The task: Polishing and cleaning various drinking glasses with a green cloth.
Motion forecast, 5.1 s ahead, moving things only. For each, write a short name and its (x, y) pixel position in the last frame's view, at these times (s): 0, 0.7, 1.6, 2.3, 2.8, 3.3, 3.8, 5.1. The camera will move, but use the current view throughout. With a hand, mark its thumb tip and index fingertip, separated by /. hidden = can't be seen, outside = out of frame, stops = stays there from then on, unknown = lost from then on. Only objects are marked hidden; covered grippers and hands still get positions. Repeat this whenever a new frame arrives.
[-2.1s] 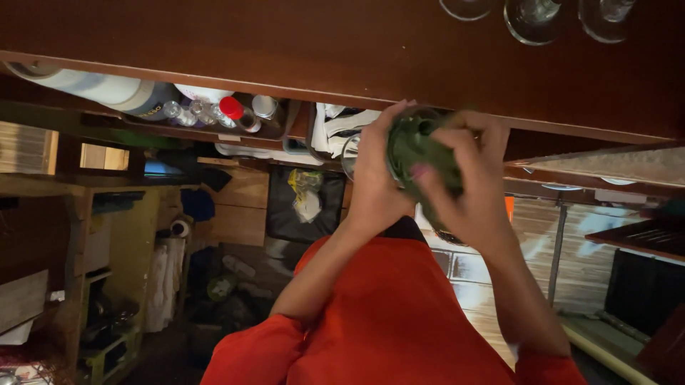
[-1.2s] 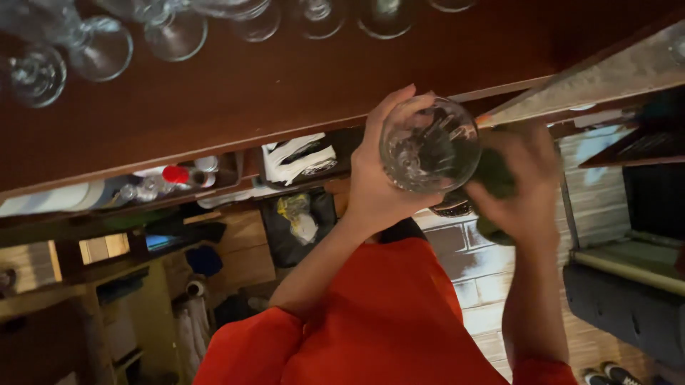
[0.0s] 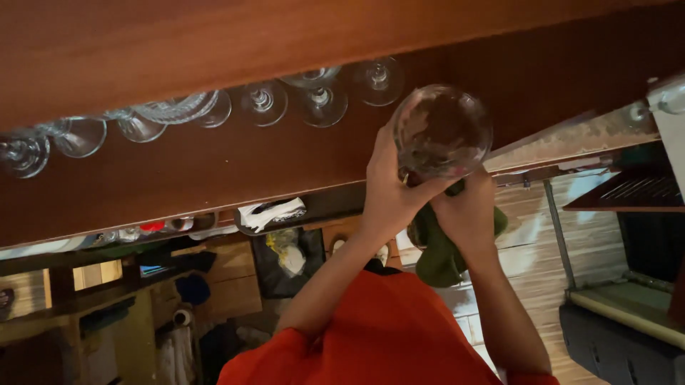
green cloth: (445, 241) (459, 223) (461, 220) (461, 232) (499, 237) (527, 237) (514, 271) (545, 271)
fluted flared sundae glass: (437, 139) (426, 86) (434, 52) (378, 70) (378, 70) hidden hidden hidden
left hand: (452, 174)/(414, 111) (397, 148)/(392, 126) (403, 151)/(405, 122) (452, 209)/(454, 195) (493, 228)/(483, 208) (516, 239)/(521, 194) (523, 262)/(526, 253) (544, 259)/(552, 249)
right hand: (425, 177)/(437, 154) (417, 179)/(411, 135) (415, 172)/(416, 125) (487, 197)/(497, 193) (485, 257)/(522, 211) (543, 256)/(581, 239) (557, 245)/(551, 246) (553, 275)/(589, 258)

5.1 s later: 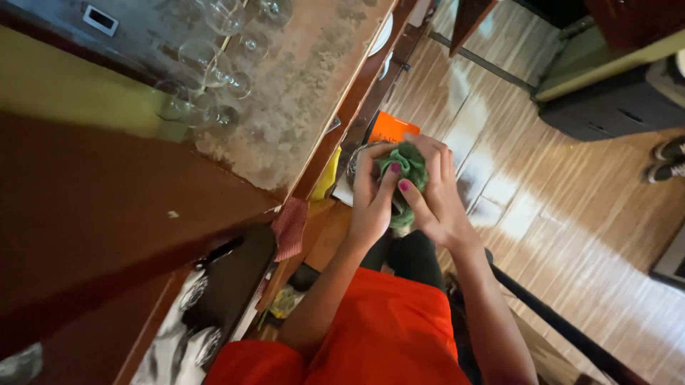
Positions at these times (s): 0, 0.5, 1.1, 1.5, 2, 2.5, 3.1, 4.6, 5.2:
green cloth: (400, 182) (402, 151) (418, 122) (407, 96) (411, 43) (400, 4) (392, 2) (431, 59) (437, 134)
tall smooth hurricane glass: hidden hidden hidden hidden outside outside outside (392, 67) (428, 143)
left hand: (395, 167)/(393, 149) (396, 137)/(390, 121) (417, 113)/(409, 101) (401, 88)/(394, 77) (400, 33)/(389, 22) outside outside (415, 75)/(369, 66) (449, 138)/(412, 131)
right hand: (402, 185)/(413, 138) (407, 143)/(405, 108) (422, 116)/(424, 93) (417, 78)/(413, 66) (406, 14)/(414, 5) outside outside (436, 35)/(425, 16) (438, 124)/(424, 101)

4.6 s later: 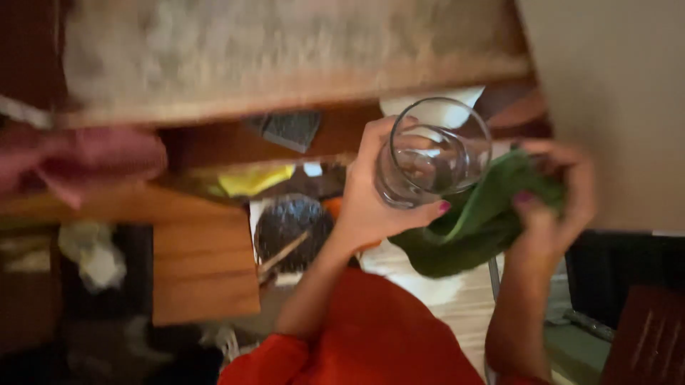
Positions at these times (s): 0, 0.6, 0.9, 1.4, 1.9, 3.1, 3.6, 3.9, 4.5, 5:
green cloth: (482, 216) (385, 296) (382, 284) (308, 303) (285, 313) (157, 239) (78, 247) (36, 221) outside hidden
tall smooth hurricane glass: (430, 156) (350, 307) (310, 321) (254, 350) (222, 318) (161, 276) (60, 267) (22, 252) outside hidden
left hand: (444, 207)/(408, 127) (385, 329)/(359, 262) (346, 337)/(323, 279) (293, 362)/(280, 302) (275, 321)/(247, 272) (218, 275)/(166, 242) (133, 268)/(82, 229) (96, 253)/(50, 208) outside unknown
right hand: (520, 200)/(539, 160) (398, 287)/(415, 246) (380, 291)/(391, 264) (316, 295)/(313, 279) (266, 329)/(250, 313) (191, 296)/(143, 275) (102, 258)/(54, 220) (67, 249)/(0, 233) outside unknown

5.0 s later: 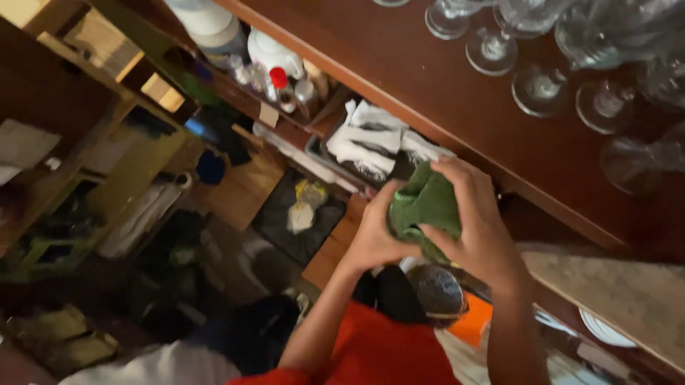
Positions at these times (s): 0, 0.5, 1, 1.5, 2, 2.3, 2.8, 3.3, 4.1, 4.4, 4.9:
green cloth: (426, 212) (460, 198) (451, 188) (450, 183) (436, 199) (459, 191) (445, 193) (422, 199) (430, 204) (445, 180) (423, 189)
tall smooth hurricane glass: (404, 214) (426, 207) (430, 190) (412, 182) (395, 194) (399, 186) (408, 187) (407, 193) (416, 196) (415, 177) (404, 184)
left hand: (420, 246)/(407, 186) (458, 239)/(443, 175) (451, 223)/(444, 160) (427, 222)/(436, 153) (408, 234)/(428, 165) (415, 222)/(426, 158) (419, 229)/(435, 158) (429, 227)/(435, 167) (415, 231)/(446, 187) (439, 206)/(435, 145) (419, 218)/(426, 156)
right hand: (423, 222)/(436, 164) (448, 233)/(447, 192) (459, 201)/(455, 157) (442, 201)/(482, 147) (426, 221)/(417, 185) (422, 199)/(432, 175) (446, 231)/(453, 174) (424, 200)/(425, 182) (430, 210)/(424, 182) (450, 188)/(449, 151) (422, 201)/(423, 163)

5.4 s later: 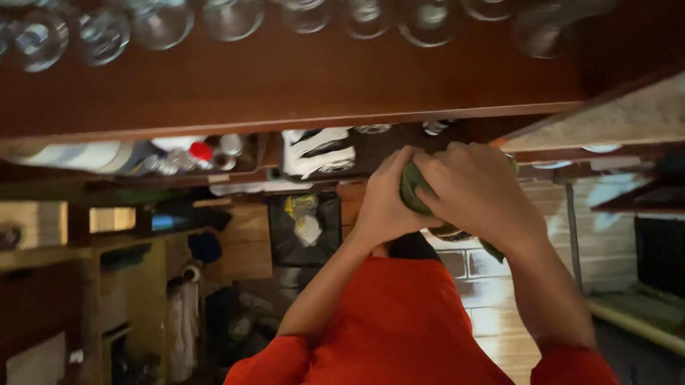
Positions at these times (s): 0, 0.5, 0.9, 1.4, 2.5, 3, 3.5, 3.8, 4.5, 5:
green cloth: (420, 190) (496, 180) (524, 179) (539, 173) (574, 147) (527, 162) (548, 162) (549, 162) (555, 160) (489, 233)
tall smooth hurricane glass: (410, 187) (474, 178) (494, 177) (508, 174) (487, 164) (493, 169) (474, 154) (488, 156) (482, 162) (502, 138)
left hand: (444, 212)/(424, 154) (498, 211)/(493, 148) (522, 212)/(509, 148) (535, 199)/(525, 142) (514, 187)/(495, 131) (516, 196)/(504, 137) (498, 184)/(474, 124) (509, 167)/(478, 120) (498, 184)/(480, 132) (529, 165)/(492, 109)
right hand: (423, 183)/(425, 165) (503, 194)/(497, 160) (524, 197)/(526, 156) (539, 190)/(537, 143) (599, 174)/(589, 123) (513, 171)/(551, 147) (577, 146)/(605, 141) (522, 195)/(552, 125) (560, 157)/(591, 128) (488, 186)/(499, 159)

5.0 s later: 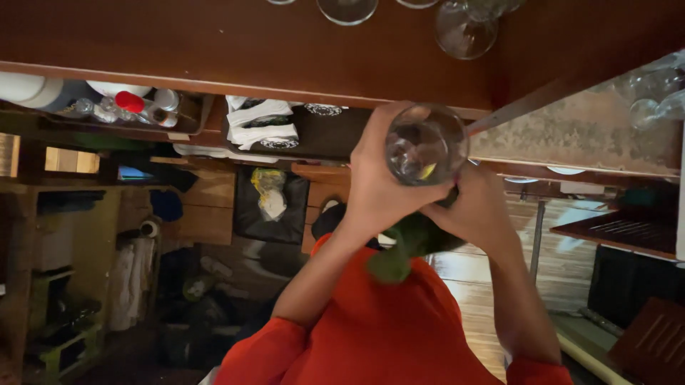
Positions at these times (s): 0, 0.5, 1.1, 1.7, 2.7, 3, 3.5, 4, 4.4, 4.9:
green cloth: (412, 242) (436, 164) (407, 174) (413, 137) (411, 130) (428, 138) (447, 146) (451, 129) (451, 135) (468, 186)
fluted flared sundae glass: (474, 16) (474, 16) (474, 16) (474, 16) (474, 16) (474, 16) (474, 16) outside outside (483, 12)
tall smooth hurricane glass: (424, 147) (450, 80) (446, 21) outside outside outside outside outside stops
left hand: (448, 179)/(415, 114) (447, 161)/(416, 56) (445, 119)/(405, 4) (394, 89)/(390, 69) (395, 93)/(404, 58) (402, 115)/(408, 89) (423, 123)/(431, 80) (428, 129)/(461, 82) (438, 133)/(459, 95) (457, 178)/(472, 162)
right hand: (419, 194)/(433, 168) (413, 159)/(435, 117) (415, 123)/(440, 76) (419, 141)/(419, 93) (403, 121)/(414, 69) (418, 136)/(428, 86) (434, 147)/(449, 87) (434, 118)/(470, 47) (440, 142)/(471, 72) (462, 180)/(480, 146)

